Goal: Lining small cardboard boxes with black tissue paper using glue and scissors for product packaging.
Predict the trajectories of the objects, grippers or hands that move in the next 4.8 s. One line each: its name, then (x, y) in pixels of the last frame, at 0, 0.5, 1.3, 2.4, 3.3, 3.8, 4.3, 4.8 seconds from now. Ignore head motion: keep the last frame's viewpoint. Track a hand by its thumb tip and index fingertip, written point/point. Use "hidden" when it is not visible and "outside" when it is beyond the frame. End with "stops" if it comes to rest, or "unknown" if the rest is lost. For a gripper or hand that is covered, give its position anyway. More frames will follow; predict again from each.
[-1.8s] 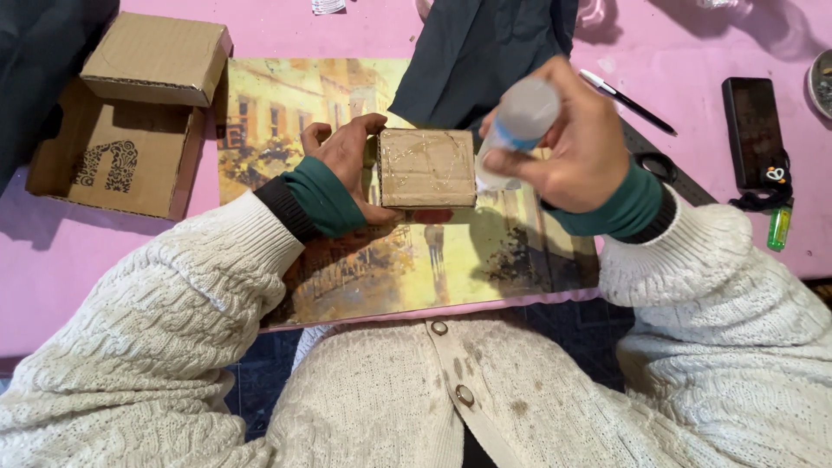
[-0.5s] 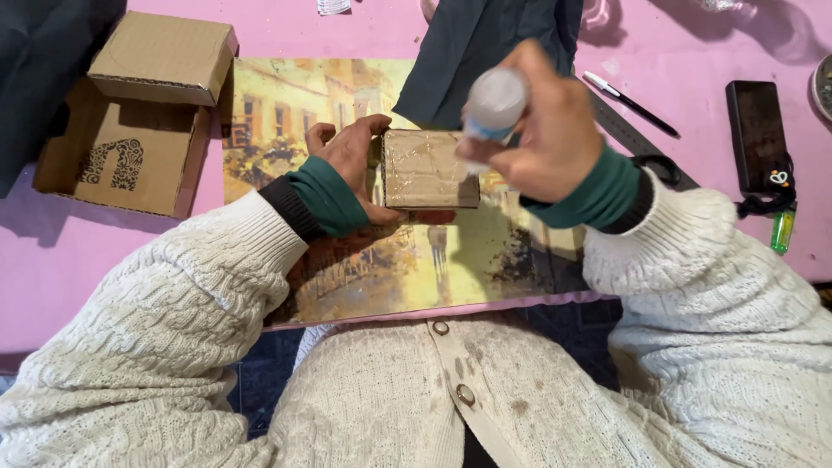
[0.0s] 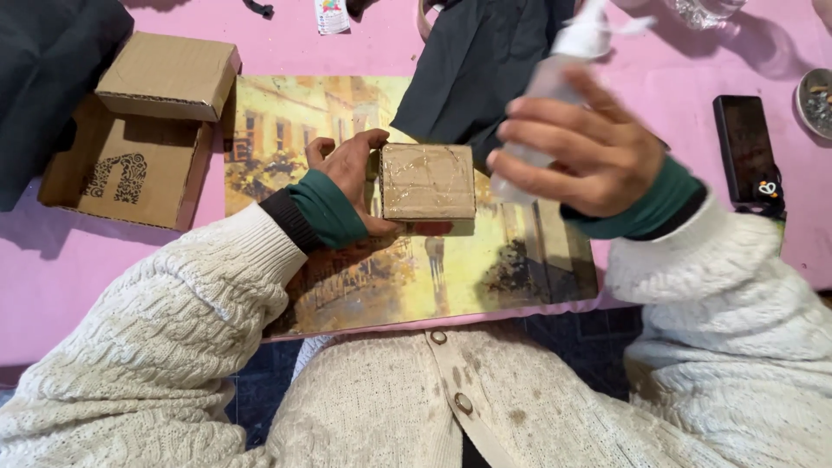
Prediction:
clear glue bottle: (551, 104) (669, 45) (669, 40) (645, 56) stops
cut sheet of black tissue paper: (478, 68) (478, 68) (478, 68) (431, 55) (418, 184) (440, 169) (437, 139) (438, 146)
left hand: (397, 227)/(383, 133) (397, 238)/(392, 138) (400, 267)/(396, 132) (273, 78)/(365, 65) (267, 178)/(274, 179) (307, 145)/(298, 131) (304, 137)/(310, 132) (355, 209)/(332, 107)
right hand: (510, 149)/(496, 151) (682, 22)/(684, 7) (646, 47)/(646, 35) (589, 8)/outside (571, 153)/(584, 147) (574, 149)/(566, 135) (560, 148)/(568, 156) (537, 202)/(567, 115)

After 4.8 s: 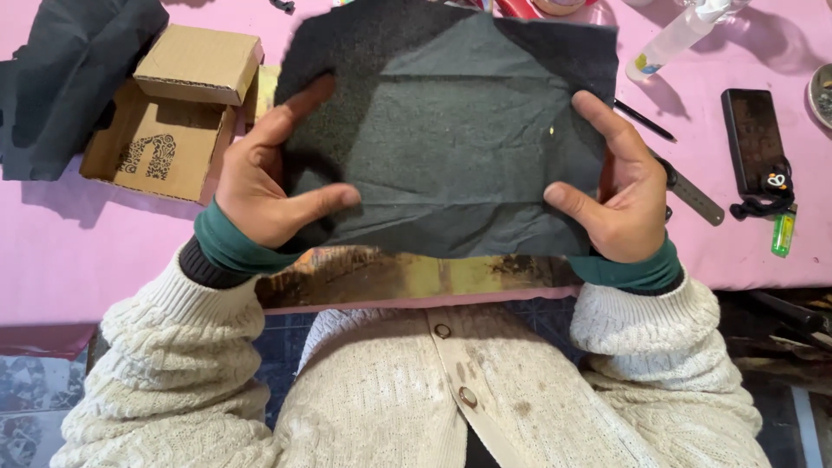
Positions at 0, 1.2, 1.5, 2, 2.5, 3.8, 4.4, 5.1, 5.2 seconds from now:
cut sheet of black tissue paper: (445, 137) (443, 185) (445, 189) (439, 186) (436, 191) (441, 186) (438, 191) stops
left hand: (358, 199)/(334, 93) (365, 231)/(350, 125) (360, 233)/(344, 127) (349, 236)/(344, 131) (357, 235)/(343, 134) (472, 245)/(457, 162) (449, 258)/(427, 154) (426, 250)/(409, 159) (447, 300)/(415, 177)
right hand: (546, 196)/(582, 104) (512, 245)/(547, 151) (520, 244)/(559, 151) (518, 244)/(544, 157) (512, 245)/(543, 150) (452, 259)/(467, 160) (437, 247)/(466, 155) (427, 251)/(454, 157) (426, 250)/(453, 157)

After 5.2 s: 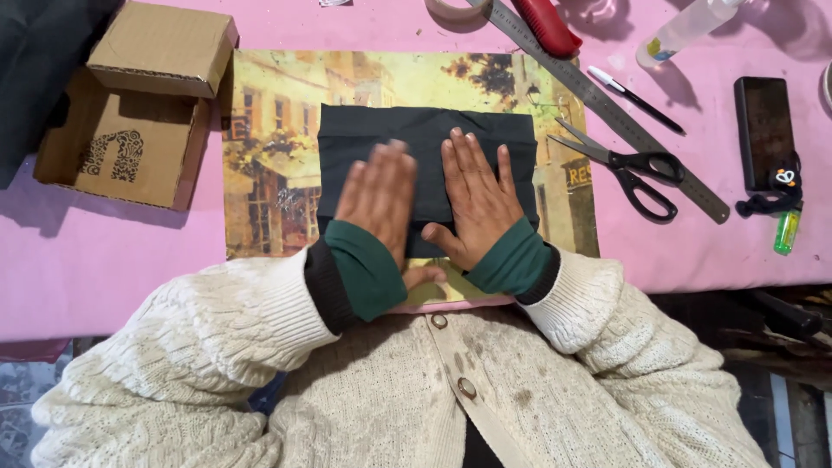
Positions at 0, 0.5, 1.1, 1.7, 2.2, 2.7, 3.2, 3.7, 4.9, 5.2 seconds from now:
left hand: (440, 291)/(407, 165) (437, 311)/(385, 213) (439, 261)/(430, 138) (396, 234)/(407, 90) (433, 204)/(445, 144) (430, 281)/(435, 144) (431, 282)/(437, 145) (448, 261)/(434, 138) stops
right hand: (419, 240)/(446, 144) (419, 235)/(447, 143) (430, 234)/(462, 137) (428, 244)/(446, 141) (438, 220)/(474, 133) (437, 227)/(474, 137) (434, 226)/(470, 136) (425, 227)/(465, 135) (422, 234)/(452, 136) (421, 233)/(452, 132)

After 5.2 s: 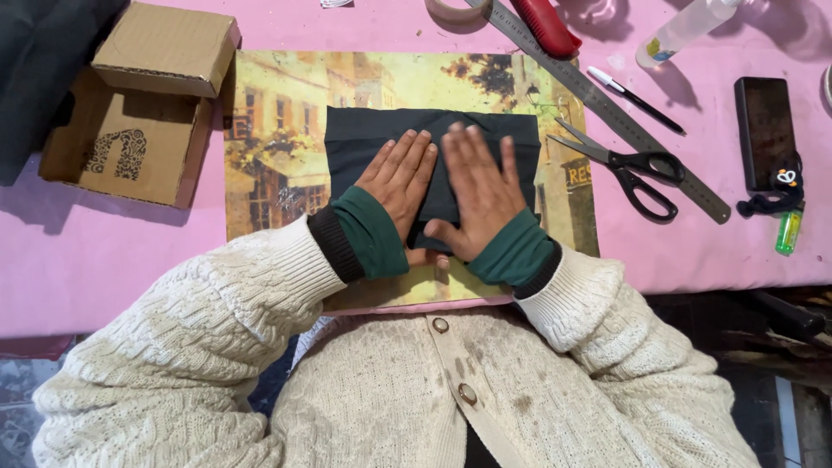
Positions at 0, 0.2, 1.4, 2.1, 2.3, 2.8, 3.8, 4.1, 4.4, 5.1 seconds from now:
small cardboard box: hidden hidden hidden hidden hidden hidden (402, 168) (397, 166) (406, 153) (413, 85)
cut sheet of black tissue paper: (434, 182) (435, 181) (435, 175) (436, 181) (436, 181) (470, 148) (375, 195) (370, 195) (376, 185) (403, 101)
left hand: (448, 266)/(435, 141) (449, 267)/(434, 142) (448, 297)/(444, 175) (413, 243)/(415, 151) (437, 233)/(450, 121) (431, 184)/(450, 82) (320, 95)/(387, 126) (286, 81)/(349, 115) (306, 71)/(308, 94) (373, 125)/(355, 87)
right hand: (422, 233)/(452, 132) (428, 221)/(463, 128) (428, 267)/(446, 160) (458, 252)/(463, 157) (505, 184)/(502, 132) (623, 138)/(613, 102) (503, 136)/(490, 111) (481, 169)/(476, 133) (478, 161)/(479, 125) (488, 131)/(511, 97)

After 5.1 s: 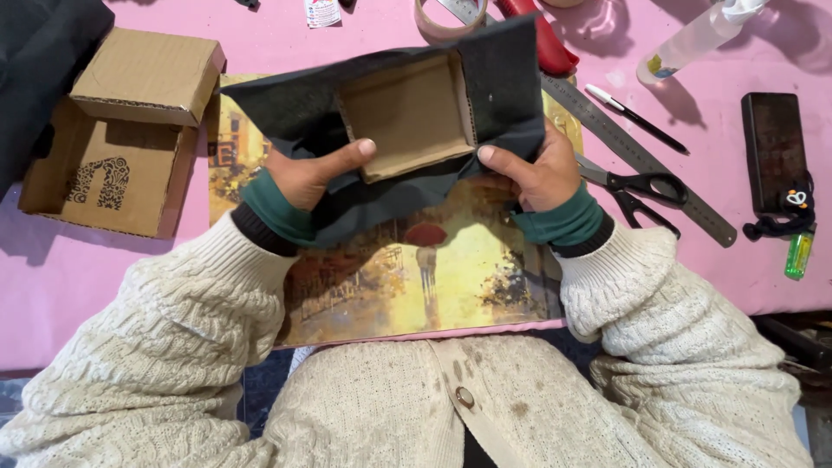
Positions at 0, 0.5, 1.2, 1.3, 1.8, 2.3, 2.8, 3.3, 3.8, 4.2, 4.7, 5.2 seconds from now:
small cardboard box: (406, 116) (369, 84) (368, 93) (366, 93) (367, 94) (372, 86) (384, 101) (391, 110) (383, 107) (399, 125) stops
cut sheet of black tissue paper: (397, 130) (363, 100) (361, 104) (359, 103) (360, 103) (365, 97) (377, 109) (385, 117) (376, 114) (392, 132) stops
black-handled scissors: (618, 183) (618, 183) (615, 189) (614, 188) (627, 202) (500, 245) (493, 232) stops
left hand: (369, 152)/(353, 119) (322, 127)/(304, 99) (315, 130)/(292, 88) (314, 132)/(288, 86) (317, 135)/(291, 81) (331, 133)/(305, 77) (343, 142)/(316, 85) (352, 159)/(325, 113) (343, 153)/(314, 106) (358, 167)/(328, 123) (358, 168)/(330, 125) (359, 169)/(333, 131)
right hand: (477, 155)/(497, 124) (501, 153)/(512, 120) (657, 243)/(638, 203) (656, 244)/(644, 208) (626, 257)/(633, 207) (495, 297)/(478, 254) (474, 274)/(473, 248) (474, 273)/(470, 248) (469, 270)/(476, 255) (476, 270)/(472, 253) (471, 267)/(474, 251) (471, 266)/(473, 254)

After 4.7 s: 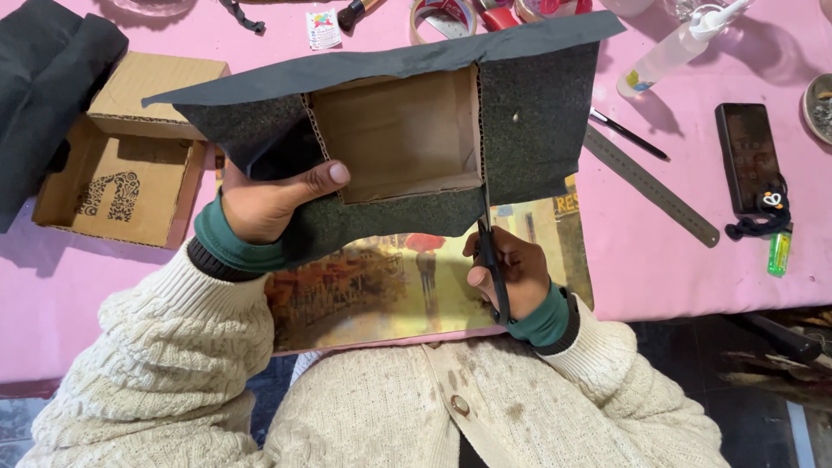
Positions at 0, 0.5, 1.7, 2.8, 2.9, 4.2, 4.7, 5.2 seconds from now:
small cardboard box: (395, 134) (395, 133) (434, 194) (427, 124) (421, 121) outside (400, 21) (401, 27)
cut sheet of black tissue paper: (389, 140) (389, 139) (414, 138) (404, 102) (402, 103) (362, 70) (408, 93) (399, 95)
black-handled scissors: (485, 231) (484, 231) (499, 165) (518, 112) (518, 112) (455, 210) (471, 181) (466, 183)
left hand: (353, 173)/(325, 132) (354, 174)/(328, 137) (390, 193)/(394, 141) (415, 179)/(397, 161) (410, 173)/(387, 165) (299, 15)/outside (363, 53)/(338, 59) (365, 62)/(352, 48)
right hand: (467, 270)/(470, 254) (467, 269)/(469, 257) (493, 190)/(511, 122) (467, 159)/(496, 115) (471, 160)/(497, 117) (449, 266)/(434, 207) (476, 213)/(443, 208) (461, 235)/(442, 205)

